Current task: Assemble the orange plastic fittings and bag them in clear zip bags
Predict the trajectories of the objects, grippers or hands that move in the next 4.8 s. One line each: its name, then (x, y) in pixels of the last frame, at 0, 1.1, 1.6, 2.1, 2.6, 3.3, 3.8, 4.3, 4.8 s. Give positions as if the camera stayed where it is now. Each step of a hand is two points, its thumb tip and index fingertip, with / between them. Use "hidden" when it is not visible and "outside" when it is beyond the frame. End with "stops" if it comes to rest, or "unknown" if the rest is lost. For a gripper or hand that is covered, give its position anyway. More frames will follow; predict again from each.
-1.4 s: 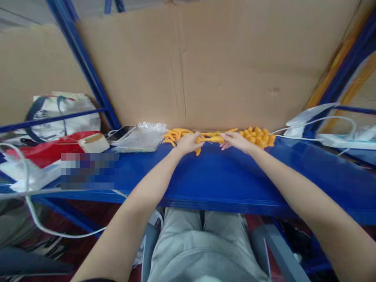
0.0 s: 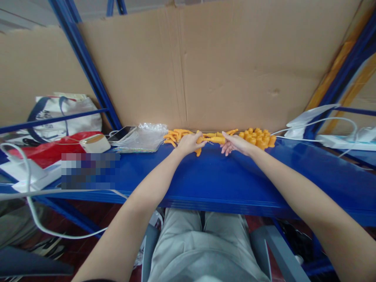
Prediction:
orange corkscrew with sleeve: (213, 139) (213, 139) (212, 140) (217, 135) (230, 127) (231, 131) (224, 133) (222, 135) (221, 135)
left hand: (204, 142)/(200, 137) (204, 142)/(201, 137) (205, 142)/(201, 138) (209, 141)/(205, 125) (213, 148)/(214, 142) (203, 147)/(203, 149) stops
right hand: (221, 131)/(220, 146) (218, 133)/(218, 144) (218, 138)/(216, 140) (226, 131)/(226, 132) (230, 125)/(237, 126) (227, 130)/(234, 127) (222, 140)/(218, 133) (221, 141)/(218, 133) (220, 143)/(217, 131)

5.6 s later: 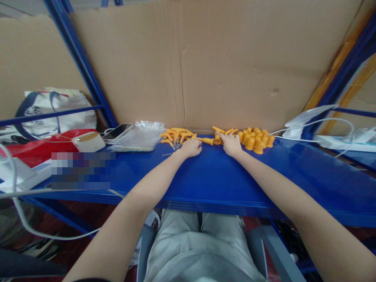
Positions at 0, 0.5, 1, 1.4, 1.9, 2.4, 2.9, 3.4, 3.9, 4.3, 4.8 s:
orange corkscrew with sleeve: (204, 140) (205, 141) (206, 140) (206, 140) (206, 141) (205, 141) (205, 141) (212, 132) (213, 133) (215, 130) (216, 131)
left hand: (199, 146)/(200, 148) (199, 146)/(200, 148) (199, 146)/(199, 148) (199, 146)/(199, 148) (199, 145)/(200, 140) (195, 143)/(197, 141) (195, 143)/(199, 141) (196, 143)/(197, 139) (196, 144)/(197, 141) stops
right hand: (224, 140)/(215, 132) (218, 142)/(210, 138) (216, 142)/(210, 139) (217, 141)/(211, 138) (219, 141)/(213, 137) (217, 141)/(211, 136) (213, 146)/(210, 142) (215, 141)/(215, 138) (214, 141)/(213, 137) (212, 139)/(212, 136) (210, 138)/(211, 135)

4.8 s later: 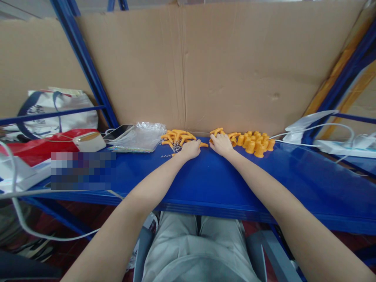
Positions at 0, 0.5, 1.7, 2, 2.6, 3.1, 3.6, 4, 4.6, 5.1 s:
left hand: (198, 147)/(199, 145) (197, 147)/(199, 145) (198, 147)/(199, 145) (198, 147)/(199, 145) (197, 146)/(199, 143) (197, 141)/(198, 137) (197, 136)/(196, 129) (201, 143)/(200, 143) (202, 148)/(198, 148) (202, 147)/(201, 147)
right hand: (211, 141)/(212, 138) (211, 141)/(212, 138) (212, 140)/(212, 138) (215, 140)/(216, 139) (216, 140)/(215, 140) (216, 140)/(215, 139) (217, 140)/(215, 140) (217, 140)/(215, 140) (245, 130)/(245, 129) (248, 146)/(245, 144)

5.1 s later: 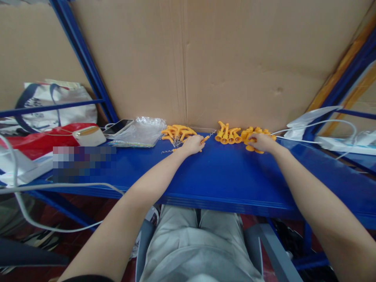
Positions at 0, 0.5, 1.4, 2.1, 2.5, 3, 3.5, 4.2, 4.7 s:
orange flared plastic sleeve: (251, 146) (244, 148) (230, 143) (228, 139) (228, 138) (226, 141) stops
left hand: (203, 143)/(201, 143) (203, 141)/(202, 141) (204, 141)/(203, 141) (203, 140)/(203, 140) (202, 139)/(202, 140) (206, 140)/(206, 141) (210, 141)/(209, 141) stops
right hand: (248, 142)/(246, 140) (238, 144)/(241, 140) (229, 145)/(230, 142) (228, 141)/(226, 136) (228, 142)/(226, 136) (224, 143)/(222, 137) (223, 143)/(221, 136) (225, 143)/(224, 134) (226, 138)/(225, 137)

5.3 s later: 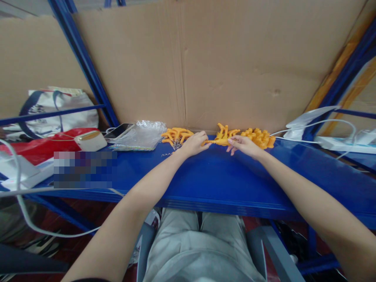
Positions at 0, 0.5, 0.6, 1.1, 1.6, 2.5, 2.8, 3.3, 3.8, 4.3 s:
orange T-handle with metal spiral: (210, 142) (209, 141) (209, 141) (209, 141) (209, 141) (210, 140) (210, 141) (210, 140) (209, 141) (219, 125)
orange flared plastic sleeve: (223, 142) (223, 141) (223, 141) (222, 140) (223, 140) (223, 140) (222, 140) (222, 140) (223, 140) (234, 127)
left hand: (209, 143)/(206, 144) (210, 142)/(206, 143) (210, 142)/(207, 143) (209, 142)/(206, 143) (211, 142)/(207, 142) (210, 142)/(206, 143) (210, 142)/(207, 142) (210, 142)/(207, 142) (210, 142)/(211, 138) (185, 145)/(184, 146)
right hand: (224, 140)/(226, 143) (224, 142)/(226, 140) (224, 140)/(228, 143) (225, 143)/(225, 139) (227, 134)/(227, 144) (226, 137)/(223, 141) (225, 140)/(222, 141) (225, 139)/(223, 142) (227, 137)/(228, 139) (230, 126)/(237, 125)

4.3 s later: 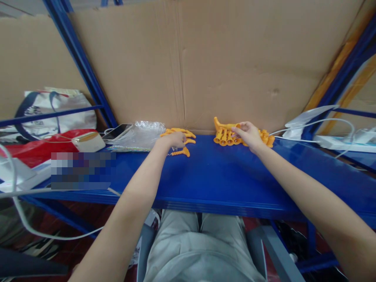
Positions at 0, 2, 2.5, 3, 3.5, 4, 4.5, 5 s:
orange flared plastic sleeve: (233, 127) (209, 138) stops
orange T-handle with metal spiral: (181, 153) (185, 154) (185, 154) (185, 155) (188, 154) (190, 154) (194, 154) (195, 154)
left hand: (184, 146)/(184, 146) (193, 152)/(189, 148) (192, 152)/(188, 153) (191, 152)/(187, 155) (194, 150)/(186, 156) (195, 150)/(189, 154) (196, 149)/(193, 149) (195, 148)/(191, 150)
right hand: (229, 126)/(236, 126) (214, 139)/(208, 135) (213, 139)/(207, 136) (224, 130)/(221, 126) (246, 136)/(245, 136) (245, 139)/(245, 134) stops

